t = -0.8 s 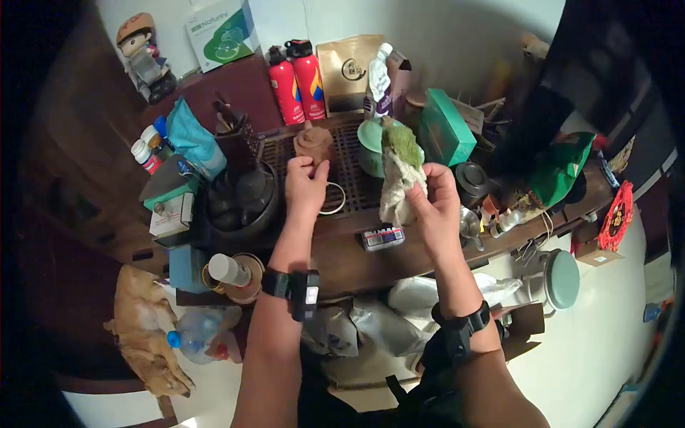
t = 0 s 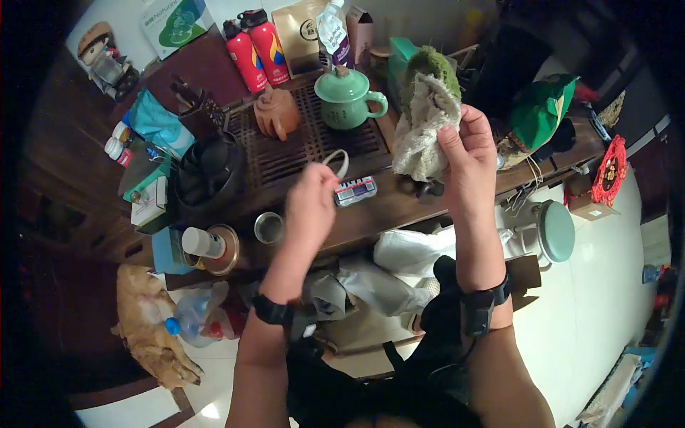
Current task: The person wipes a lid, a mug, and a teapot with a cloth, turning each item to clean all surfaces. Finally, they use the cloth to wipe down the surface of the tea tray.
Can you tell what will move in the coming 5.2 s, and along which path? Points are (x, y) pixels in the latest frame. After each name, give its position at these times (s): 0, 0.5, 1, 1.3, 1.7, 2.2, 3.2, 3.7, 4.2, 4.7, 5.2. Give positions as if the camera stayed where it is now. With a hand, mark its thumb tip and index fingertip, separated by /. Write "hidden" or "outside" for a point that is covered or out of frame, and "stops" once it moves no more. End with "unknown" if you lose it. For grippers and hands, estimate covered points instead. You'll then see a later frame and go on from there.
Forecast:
green and white cloth: (427, 116) (443, 110) (437, 111) (435, 109) (422, 113) (378, 162) (383, 206) (369, 206) (350, 217) (333, 176) (358, 173)
brown clay teapot: (276, 112) (276, 112) (276, 112) (276, 109) (283, 122) (304, 185) (346, 217) (329, 203) (316, 201) (304, 194) (303, 193)
pale bangle ring: (335, 166) (395, 194) stops
left hand: (330, 179)/(329, 177) (392, 208)/(391, 204) (301, 140)/(276, 137) (284, 119)/(282, 125) (262, 134)/(273, 144) (249, 203)/(261, 226) (310, 226)/(304, 248) (272, 212)/(278, 239) (274, 220)/(284, 235) (268, 215)/(280, 237) (257, 211)/(268, 241)
right hand: (441, 121)/(451, 109) (458, 116)/(467, 104) (452, 118)/(461, 105) (448, 117)/(457, 104) (441, 117)/(444, 102) (388, 140)/(378, 123) (362, 166)/(362, 167) (384, 150)/(344, 144) (342, 175)/(345, 163) (347, 211)/(333, 184) (361, 184)/(360, 149)

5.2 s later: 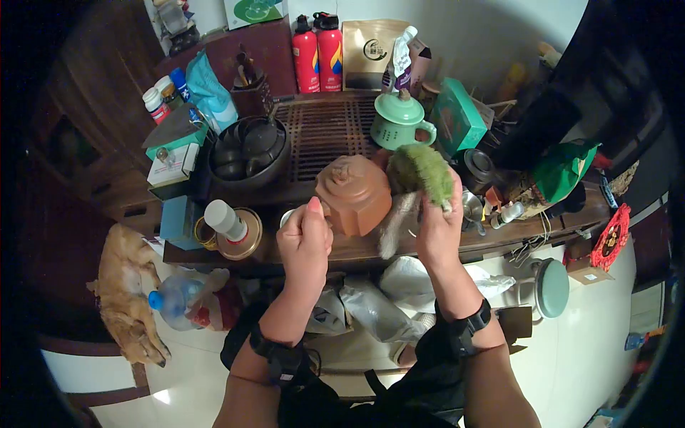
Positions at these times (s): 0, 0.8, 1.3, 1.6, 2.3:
green and white cloth: (415, 187) (366, 241) (404, 236) (418, 230) (439, 201)
brown clay teapot: (353, 195) (353, 190) (334, 186) (333, 183) (326, 182)
left hand: (311, 197)/(312, 231) (319, 204)/(326, 225) (284, 193)/(290, 228) (286, 193)/(289, 229) (277, 191)/(282, 227)
right hand: (415, 198)/(424, 165) (367, 267)/(357, 252) (430, 204)/(414, 188) (478, 176)/(441, 161) (501, 217)/(452, 157)

